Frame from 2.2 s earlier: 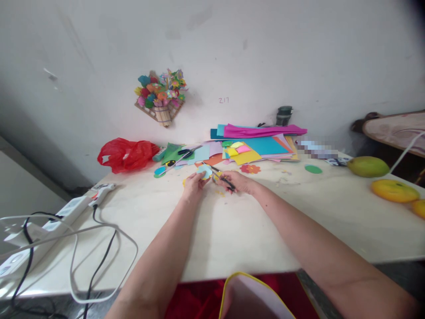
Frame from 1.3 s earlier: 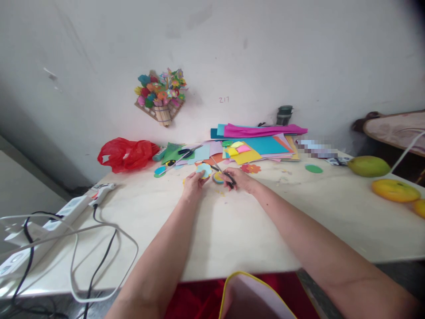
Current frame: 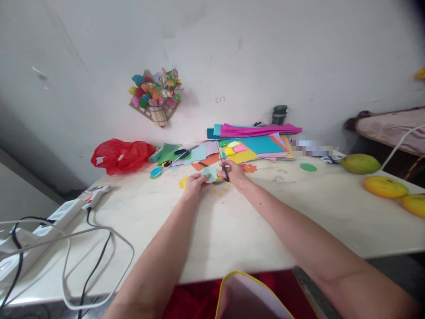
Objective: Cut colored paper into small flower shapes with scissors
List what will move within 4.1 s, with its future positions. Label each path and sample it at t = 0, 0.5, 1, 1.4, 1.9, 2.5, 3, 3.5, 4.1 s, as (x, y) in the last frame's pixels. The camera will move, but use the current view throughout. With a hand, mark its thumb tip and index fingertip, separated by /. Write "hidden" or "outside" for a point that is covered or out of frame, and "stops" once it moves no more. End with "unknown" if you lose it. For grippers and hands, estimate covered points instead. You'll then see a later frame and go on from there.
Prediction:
black-handled scissors: (223, 165) (224, 165) (228, 163) (224, 173) (226, 177) (224, 183) (224, 183) (224, 183) (225, 177)
light blue paper cutout: (209, 175) (210, 175) (206, 172) (198, 168) (199, 168) (206, 171) stops
left hand: (211, 175)/(209, 175) (210, 175)/(209, 175) (206, 173)/(205, 172) (198, 170)/(197, 169) (200, 170)/(198, 170) (206, 172)/(206, 171) (209, 172)/(208, 172) (206, 172)/(206, 171) (204, 172)/(204, 172)
right hand: (216, 173)/(221, 166) (217, 173)/(221, 166) (225, 171)/(226, 163) (219, 175)/(225, 177) (226, 183)/(230, 180) (212, 177)/(211, 177) (213, 177)/(214, 178) (232, 170)/(232, 171) (228, 182)/(227, 175)

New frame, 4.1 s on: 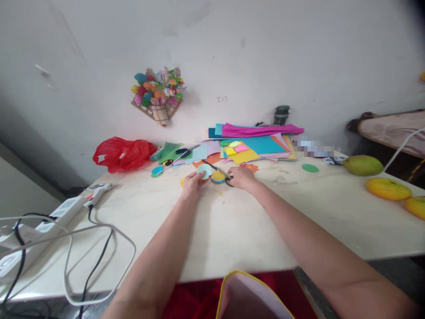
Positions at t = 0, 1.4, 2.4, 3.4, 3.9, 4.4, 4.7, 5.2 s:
light blue paper cutout: (205, 171) (215, 181) (201, 169) (205, 172) stops
left hand: (205, 172)/(205, 171) (216, 182)/(216, 182) (200, 172)/(198, 173) (204, 174)/(203, 172) stops
right hand: (229, 182)/(228, 174) (218, 178)/(219, 167) (230, 186)/(233, 188) (226, 190)/(229, 189) stops

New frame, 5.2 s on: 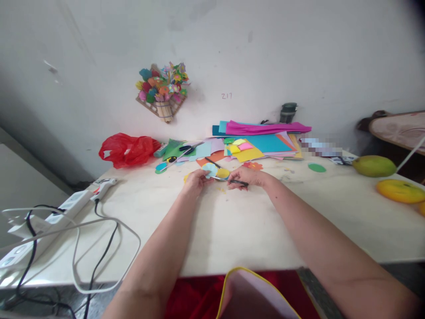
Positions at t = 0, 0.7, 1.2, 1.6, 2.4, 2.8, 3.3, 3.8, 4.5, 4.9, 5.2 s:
black-handled scissors: (230, 181) (238, 176) (227, 178) (226, 171) (221, 175) stops
light blue paper cutout: (210, 170) (203, 165) stops
right hand: (227, 190)/(230, 187) (233, 183)/(240, 183) (221, 180)/(226, 183) (221, 173)/(226, 178) (213, 177)/(218, 181) stops

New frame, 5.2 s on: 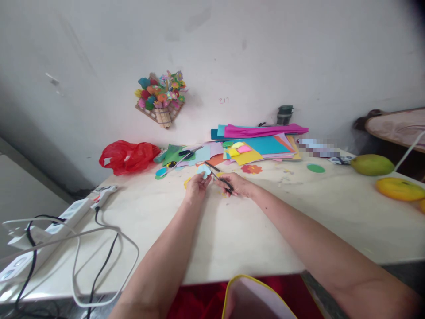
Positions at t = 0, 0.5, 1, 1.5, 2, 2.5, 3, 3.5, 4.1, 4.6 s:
black-handled scissors: (220, 180) (222, 180) (235, 164) (226, 169) (228, 165) (232, 171) (242, 181) (237, 185) (234, 185) (233, 185)
light blue paper cutout: (204, 170) (204, 170) (213, 174) (222, 182) (219, 178) (209, 172) (207, 172) (211, 174) stops
left hand: (205, 173)/(202, 170) (204, 173)/(202, 171) (213, 176)/(211, 175) (222, 185)/(220, 183) (219, 179)/(217, 178) (209, 173)/(206, 175) (206, 174)/(205, 173) (210, 176)/(209, 174) stops
right hand: (214, 182)/(220, 186) (217, 182)/(220, 187) (230, 174)/(230, 168) (223, 180)/(222, 170) (221, 175)/(223, 166) (224, 174)/(229, 174) (240, 188)/(241, 189) (234, 191)/(234, 191) (231, 192)/(232, 191) (230, 192)/(231, 191)

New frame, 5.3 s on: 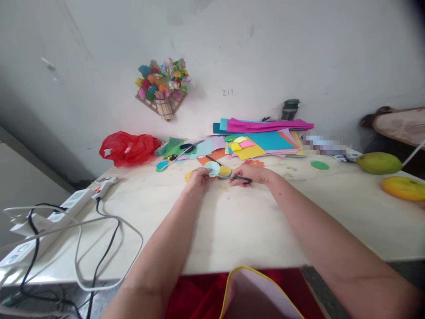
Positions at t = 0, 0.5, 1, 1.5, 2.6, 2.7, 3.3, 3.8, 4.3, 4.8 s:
black-handled scissors: (234, 178) (234, 178) (234, 179) (236, 181) (226, 173) stops
light blue paper cutout: (212, 168) (212, 169) (212, 169) (212, 167) (206, 163) stops
right hand: (230, 186)/(231, 185) (230, 186)/(232, 185) (231, 187)/(232, 186) (233, 189)/(233, 189) (220, 177)/(224, 179) (219, 177)/(224, 179) (218, 175)/(221, 178) stops

